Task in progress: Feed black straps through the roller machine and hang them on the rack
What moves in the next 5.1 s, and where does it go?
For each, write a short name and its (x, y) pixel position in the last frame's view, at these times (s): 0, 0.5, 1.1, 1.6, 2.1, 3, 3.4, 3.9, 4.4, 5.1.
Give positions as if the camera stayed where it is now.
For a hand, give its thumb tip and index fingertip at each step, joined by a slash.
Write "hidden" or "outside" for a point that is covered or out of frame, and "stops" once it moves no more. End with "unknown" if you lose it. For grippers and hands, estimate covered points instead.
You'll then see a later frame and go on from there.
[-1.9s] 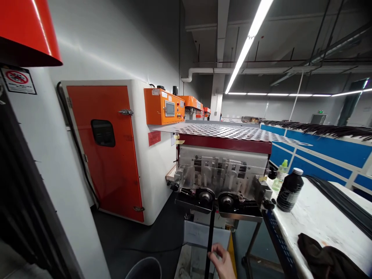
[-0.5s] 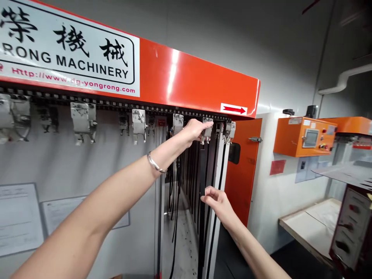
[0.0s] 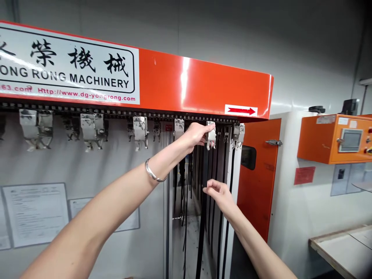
left hand: (216, 125)/(216, 137) (214, 148)/(208, 147) (272, 261)/(272, 234) outside outside unknown
right hand: (204, 189)/(208, 193) (204, 185)/(209, 190) outside unknown

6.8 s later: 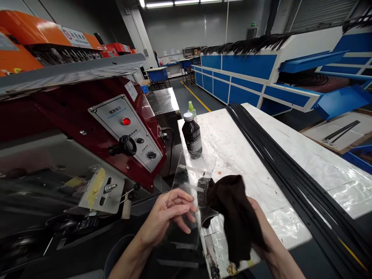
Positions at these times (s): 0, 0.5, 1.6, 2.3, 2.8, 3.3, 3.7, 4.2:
clear acrylic guard plate: (187, 211) (199, 221) (197, 229) (195, 230) (195, 228) (183, 222) (196, 229) (196, 228)
dark brown cloth: (234, 213) (226, 223) (228, 226) (228, 226) (227, 227) (225, 226) (223, 225) (226, 223)
left hand: (190, 205)/(192, 201) (204, 212)/(203, 208) (206, 223)/(205, 217) (202, 224)/(203, 216) (198, 221)/(200, 213) (187, 216)/(189, 207) (202, 219)/(200, 213) (201, 215)/(201, 210)
right hand: (236, 198)/(229, 197) (217, 208)/(213, 207) (220, 219)/(216, 218) (219, 226)/(216, 221) (221, 219)/(219, 218) unknown

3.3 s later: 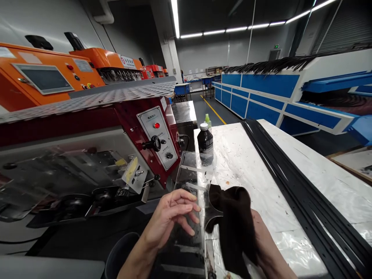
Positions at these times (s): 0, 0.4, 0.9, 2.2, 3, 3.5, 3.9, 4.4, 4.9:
clear acrylic guard plate: (189, 211) (200, 220) (199, 219) (205, 219) (199, 212) (195, 211) (197, 214) (202, 218) (203, 219)
dark brown cloth: (227, 229) (225, 228) (227, 227) (229, 229) (225, 225) (231, 217) (229, 224) (231, 226) (231, 229)
left hand: (193, 206)/(196, 201) (206, 212)/(205, 208) (205, 208)/(205, 206) (211, 211)/(210, 207) (203, 204)/(204, 201) (201, 203)/(203, 201) (202, 203)/(203, 201) (207, 209)/(208, 207) (209, 210)/(209, 207)

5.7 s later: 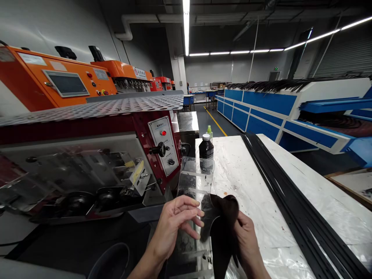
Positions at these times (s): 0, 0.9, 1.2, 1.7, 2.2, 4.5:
clear acrylic guard plate: (193, 217) (192, 220) (195, 220) (197, 214) (206, 205) outside
dark brown cloth: (224, 229) (233, 227) (226, 228) (221, 226) (216, 224) hidden
left hand: (198, 208)/(200, 206) (197, 209)/(200, 208) (200, 212)/(200, 209) (199, 218)/(202, 213) (197, 229)/(205, 221) outside
right hand: (224, 210)/(219, 214) (237, 221)/(229, 210) (228, 209)/(224, 211) (220, 209)/(216, 206) (224, 208)/(215, 201) (38, 178)/(87, 152)

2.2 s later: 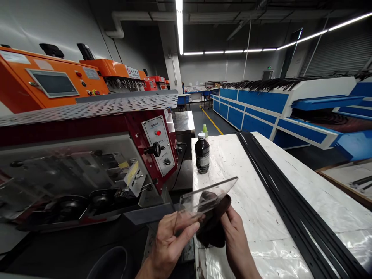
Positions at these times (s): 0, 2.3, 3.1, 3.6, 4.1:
clear acrylic guard plate: (202, 203) outside (38, 192) (37, 188) (50, 191)
dark brown cloth: (213, 222) hidden (160, 246) stops
left hand: (194, 228)/(201, 219) outside outside outside outside
right hand: (220, 205)/(212, 199) (23, 183)/(77, 154) (69, 174)/(98, 153) (88, 164)/(96, 146) (105, 172)/(106, 162)

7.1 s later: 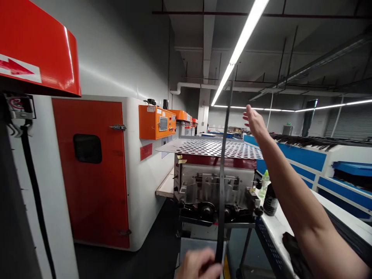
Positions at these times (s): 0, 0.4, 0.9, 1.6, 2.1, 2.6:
black strap: (223, 170) (216, 189) (223, 134) (216, 148) (217, 149) (220, 164)
left hand: (221, 249)/(215, 260) (218, 206)/(209, 220) (230, 115)/(227, 120) (223, 137)/(218, 141) (223, 141)/(218, 146) (219, 169)/(214, 174)
right hand: (248, 109)/(242, 114) (213, 204)/(219, 216) (221, 156)/(225, 159) (214, 168)/(216, 173) (217, 172)/(220, 176) (229, 230)/(235, 239)

